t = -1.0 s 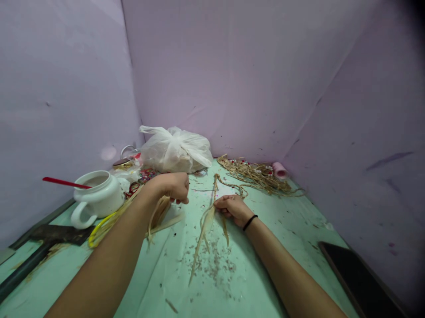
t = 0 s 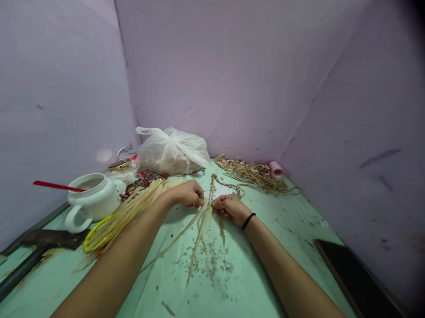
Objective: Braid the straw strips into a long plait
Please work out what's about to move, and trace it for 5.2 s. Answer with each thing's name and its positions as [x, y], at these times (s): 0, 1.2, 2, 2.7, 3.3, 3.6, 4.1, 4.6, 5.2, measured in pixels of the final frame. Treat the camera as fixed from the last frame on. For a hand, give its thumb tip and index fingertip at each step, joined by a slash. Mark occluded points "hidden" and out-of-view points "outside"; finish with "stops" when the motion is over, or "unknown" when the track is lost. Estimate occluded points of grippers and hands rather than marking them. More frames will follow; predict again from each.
thin straw strip: [174, 241] [179, 249] [223, 259] [249, 250] [241, 258] hidden hidden hidden hidden
left hand: [202, 205]/[201, 207] [211, 209]/[204, 208] [211, 207]/[206, 206] [212, 206]/[210, 208] [214, 207]/[207, 208] [213, 207]/[209, 207] [212, 208]/[210, 205] [211, 204]/[204, 199] [212, 205]/[208, 205]

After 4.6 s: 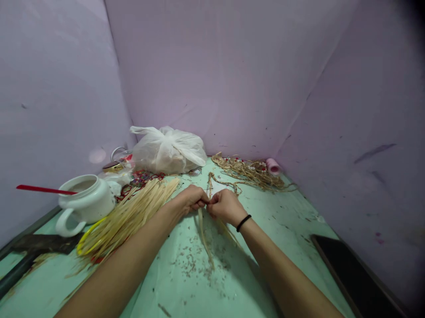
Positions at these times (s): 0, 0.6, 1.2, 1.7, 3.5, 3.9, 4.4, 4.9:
braided straw plait: [209, 201] [207, 200] [204, 201] [208, 201] [205, 204] [203, 204] [207, 192] [207, 202]
left hand: [208, 203]/[200, 199] [208, 204]/[204, 204] [200, 207]/[197, 209] [205, 199]/[203, 206] unknown
right hand: [212, 209]/[210, 214] [207, 205]/[207, 206] [206, 204]/[206, 208] [209, 206]/[211, 209] [205, 207]/[208, 212] [204, 206]/[209, 209] [209, 209]/[210, 208] [204, 206]/[208, 208]

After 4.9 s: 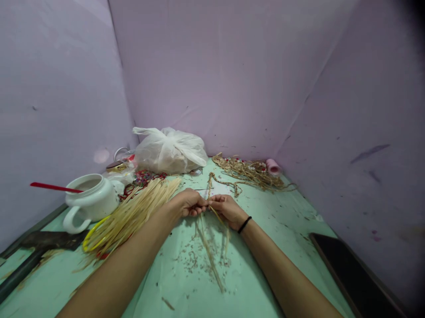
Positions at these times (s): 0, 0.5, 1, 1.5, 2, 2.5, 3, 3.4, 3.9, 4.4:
right hand: [206, 205]/[209, 207] [213, 205]/[217, 210] [210, 212]/[211, 217] [216, 200]/[216, 203] [211, 214]/[208, 214] [210, 208]/[210, 210] [212, 209]/[214, 209] [208, 206]/[209, 209] [212, 208]/[214, 212] [208, 213]/[208, 216]

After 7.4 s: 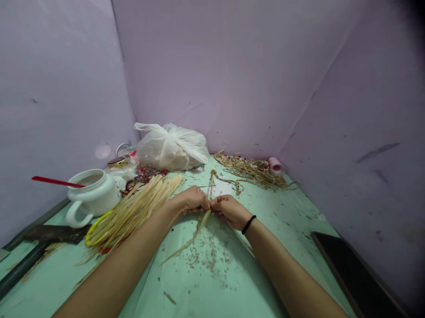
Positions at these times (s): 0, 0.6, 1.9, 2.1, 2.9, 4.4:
pale straw strip: hidden hidden [164, 220] [160, 229] [161, 228] [175, 229]
left hand: [209, 208]/[207, 209] [165, 185]/[166, 186] [167, 202]/[161, 203] [178, 197]/[172, 199] [182, 190]/[177, 191] [203, 205]/[201, 206]

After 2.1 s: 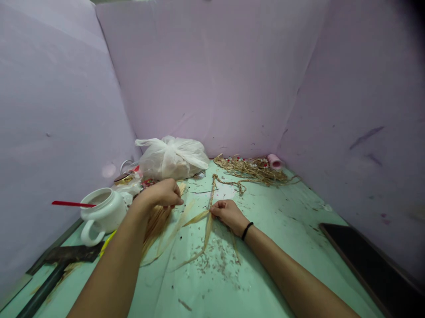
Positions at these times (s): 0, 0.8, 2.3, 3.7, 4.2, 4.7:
pale straw strip: [169, 238] [171, 238] [184, 236] [253, 252] [254, 254] hidden
left hand: [183, 205]/[177, 208] [186, 198]/[181, 199] [208, 210]/[206, 211] [221, 210]/[208, 212] [214, 212]/[212, 211] [215, 214]/[209, 211]
right hand: [211, 210]/[213, 216] [211, 208]/[214, 213] [210, 208]/[213, 213] [213, 209]/[218, 212] [216, 211]/[218, 213] [219, 220]/[217, 224]

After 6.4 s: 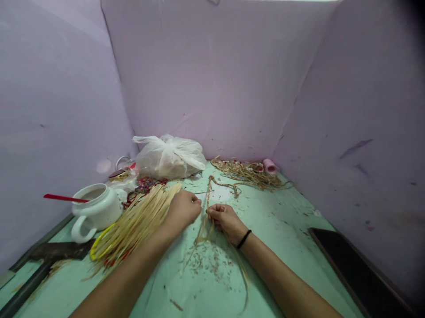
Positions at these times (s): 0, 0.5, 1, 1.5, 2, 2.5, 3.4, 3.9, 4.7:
wide straw strip: hidden hidden hidden hidden hidden hidden [149, 231] [171, 244] [172, 254]
left hand: [205, 209]/[202, 215] [206, 217]/[203, 218] [204, 217]/[202, 219] [206, 215]/[203, 216] [205, 217]/[201, 221] [199, 214]/[196, 216] [163, 206]/[162, 206] [196, 218]/[195, 219] [202, 218]/[199, 220]
right hand: [207, 214]/[210, 217] [210, 215]/[210, 218] [207, 221]/[205, 227] [209, 211]/[207, 215] [207, 215]/[211, 219] stops

